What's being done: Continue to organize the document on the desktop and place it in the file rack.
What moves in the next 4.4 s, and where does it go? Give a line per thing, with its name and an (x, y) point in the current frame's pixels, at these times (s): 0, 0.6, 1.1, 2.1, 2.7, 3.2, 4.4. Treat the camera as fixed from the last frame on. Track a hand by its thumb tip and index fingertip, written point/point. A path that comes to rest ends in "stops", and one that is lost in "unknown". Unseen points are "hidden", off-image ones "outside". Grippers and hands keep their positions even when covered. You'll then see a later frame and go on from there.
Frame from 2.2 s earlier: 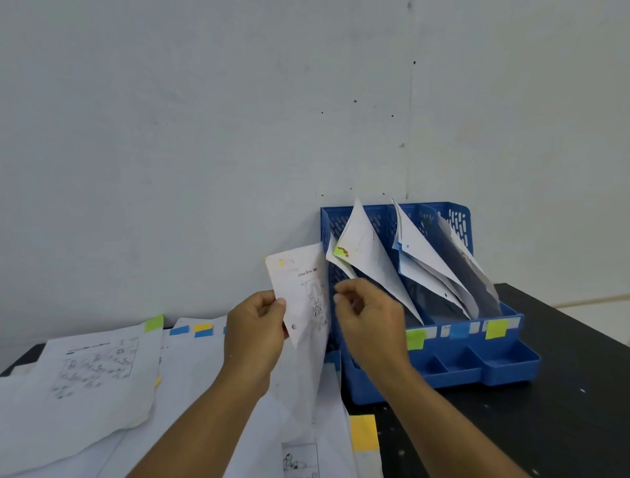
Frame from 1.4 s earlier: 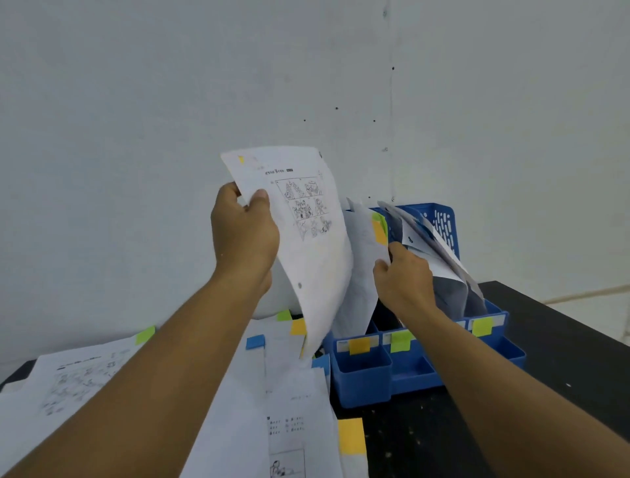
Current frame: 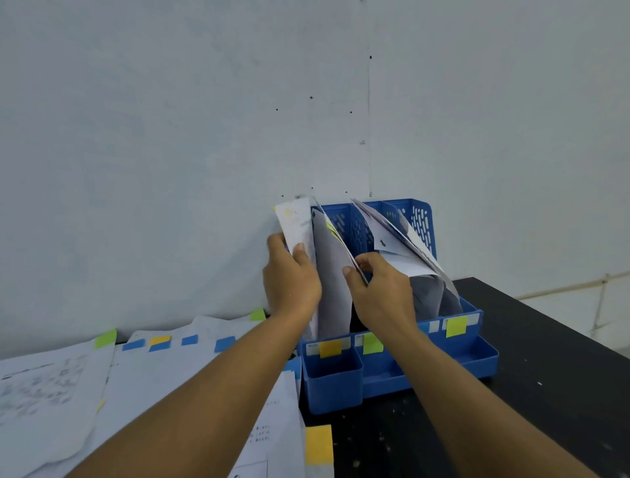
illustrated sheet with small orange mark: (301, 246) (305, 285) (309, 301) (309, 301) hidden hidden hidden
illustrated sheet with green tab: (39, 404) (39, 404) (39, 404) (148, 422) (200, 395) (280, 303) (330, 188)
left hand: (294, 241)/(289, 237) (299, 277)/(287, 278) (142, 435)/(143, 417) (167, 473)/(178, 472) (114, 409)/(100, 386) (178, 300)/(173, 286) (290, 225)/(286, 228)
right hand: (349, 263)/(356, 259) (334, 276)/(348, 260) (210, 419)/(213, 395) (206, 385)/(192, 410) (240, 384)/(224, 367) (349, 254)/(337, 254) (331, 177)/(326, 178)

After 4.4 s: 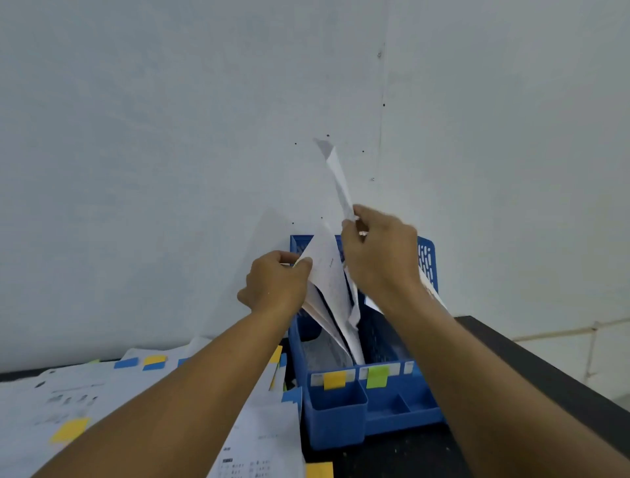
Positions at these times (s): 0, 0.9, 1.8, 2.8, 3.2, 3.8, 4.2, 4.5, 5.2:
illustrated sheet with green tab: (346, 222) (343, 284) (336, 290) stops
text sheet with orange tab: (34, 453) (34, 453) (34, 453) outside outside (188, 407) (193, 344) (224, 305) (294, 253)
left hand: (306, 253)/(301, 257) (318, 266)/(318, 258) outside/(157, 457) outside outside outside/(220, 385) (191, 374)/(190, 323) (213, 314)/(223, 270) (291, 267)/(288, 235)
right hand: (352, 213)/(345, 213) (361, 318)/(359, 305) (234, 440)/(238, 426) outside/(219, 473) (182, 456)/outside (245, 375)/(231, 370) (277, 305)/(287, 294) (324, 290)/(331, 275) (338, 276)/(340, 275)

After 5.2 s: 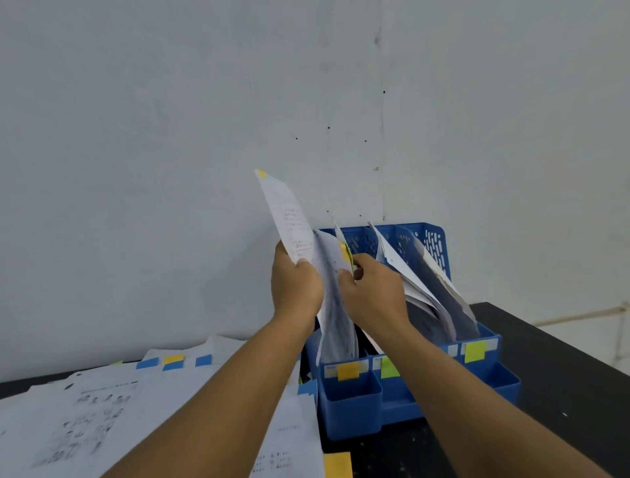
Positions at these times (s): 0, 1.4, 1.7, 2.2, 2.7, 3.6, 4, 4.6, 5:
text sheet with orange tab: (300, 246) (327, 320) (327, 320) (327, 320) (327, 320) hidden hidden hidden hidden
blank sheet with blue tab: (187, 447) (187, 447) (187, 447) (211, 456) (223, 455) (280, 436) (291, 421) (501, 191) (470, 172)
left hand: (298, 260)/(293, 230) (252, 397)/(255, 361) outside/(198, 444) outside/(213, 459) outside/(216, 450) (213, 435)/(212, 419) (212, 383)/(217, 370) (329, 294)/(335, 283) (418, 282)/(403, 303)
right hand: (345, 267)/(348, 266) (311, 321)/(331, 293) (258, 425)/(265, 402) (244, 464)/(268, 447) (260, 429)/(293, 401) (320, 425)/(292, 406) (364, 375)/(352, 380) (593, 201)/(591, 215) (546, 154)/(530, 164)

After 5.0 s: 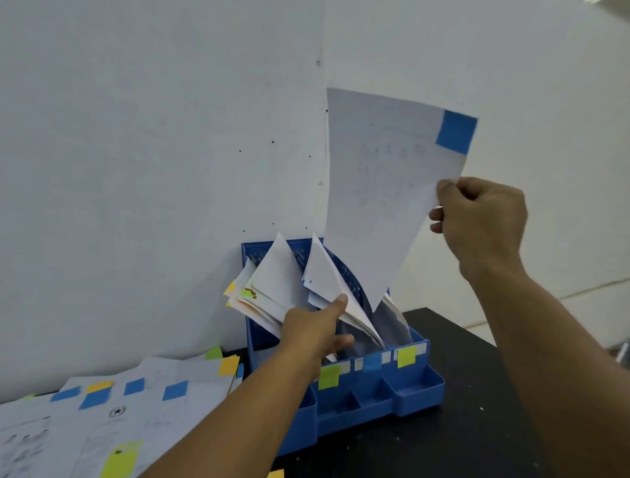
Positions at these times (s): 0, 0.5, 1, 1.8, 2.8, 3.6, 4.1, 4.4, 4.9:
blank sheet with blue tab: (389, 192) (345, 236) (331, 284) (324, 282) stops
comic worksheet with yellow tab: outside outside outside outside outside outside (291, 396) (438, 244) (440, 204)
left hand: (348, 294)/(336, 314) (311, 285)/(315, 301) (309, 287)/(309, 305) (205, 415)/(211, 411) outside outside/(87, 453) (174, 375)/(171, 355) (275, 320)/(275, 310) (400, 281)/(374, 292)
right hand: (447, 179)/(434, 188) (380, 224)/(382, 252) (353, 306)/(351, 299) (280, 370)/(279, 355) outside (239, 458)/(234, 450) (355, 360)/(344, 376) (496, 246)/(488, 268) (488, 201)/(488, 233)

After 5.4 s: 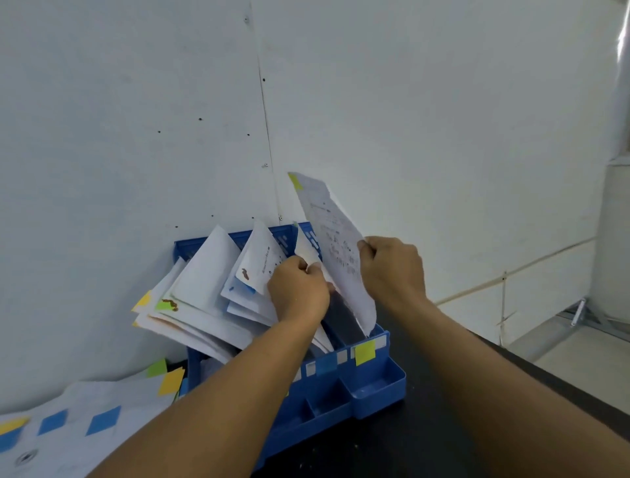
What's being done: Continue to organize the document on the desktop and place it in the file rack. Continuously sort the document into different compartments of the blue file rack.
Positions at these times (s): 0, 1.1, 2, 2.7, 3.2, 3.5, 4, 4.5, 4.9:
comic worksheet with yellow tab: (337, 246) (318, 282) (318, 282) (318, 282) (318, 282) (318, 282) (318, 282) (318, 282) hidden
printed text sheet with yellow tab: outside outside outside outside outside (338, 302) (416, 177) (336, 222) (320, 269)
left hand: (309, 263)/(313, 278) outside outside outside outside (109, 425)/(110, 411) (304, 318)/(303, 312) (336, 285)/(315, 260) (330, 296)/(311, 260)
right hand: (366, 239)/(368, 269) (190, 397)/(185, 375) outside outside (231, 426)/(226, 450) (407, 291)/(409, 329) (472, 176)/(463, 190) (373, 218)/(368, 229) (347, 293)/(347, 305)

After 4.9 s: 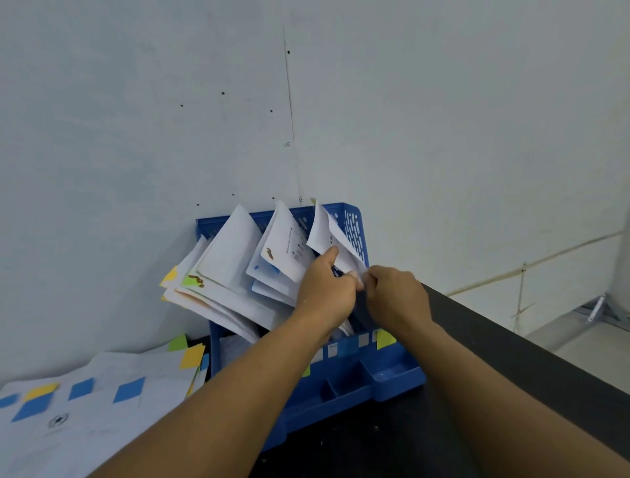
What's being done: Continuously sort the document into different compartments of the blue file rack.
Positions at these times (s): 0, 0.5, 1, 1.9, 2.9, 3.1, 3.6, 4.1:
printed text sheet with yellow tab: (345, 251) (338, 253) (333, 271) stops
printed form with blue tab: hidden hidden outside outside (99, 469) (239, 295) (354, 97) (295, 142)
left hand: (356, 278)/(336, 242) (327, 316)/(333, 309) outside/(96, 474) outside outside (54, 391)/(54, 384) (220, 257)/(210, 231) (282, 259)/(267, 269)
right hand: (371, 276)/(371, 289) (355, 286)/(354, 262) (167, 406)/(167, 384) outside (208, 359)/(197, 384) (319, 252)/(308, 281) (429, 66)/(410, 90) (333, 116)/(338, 156)

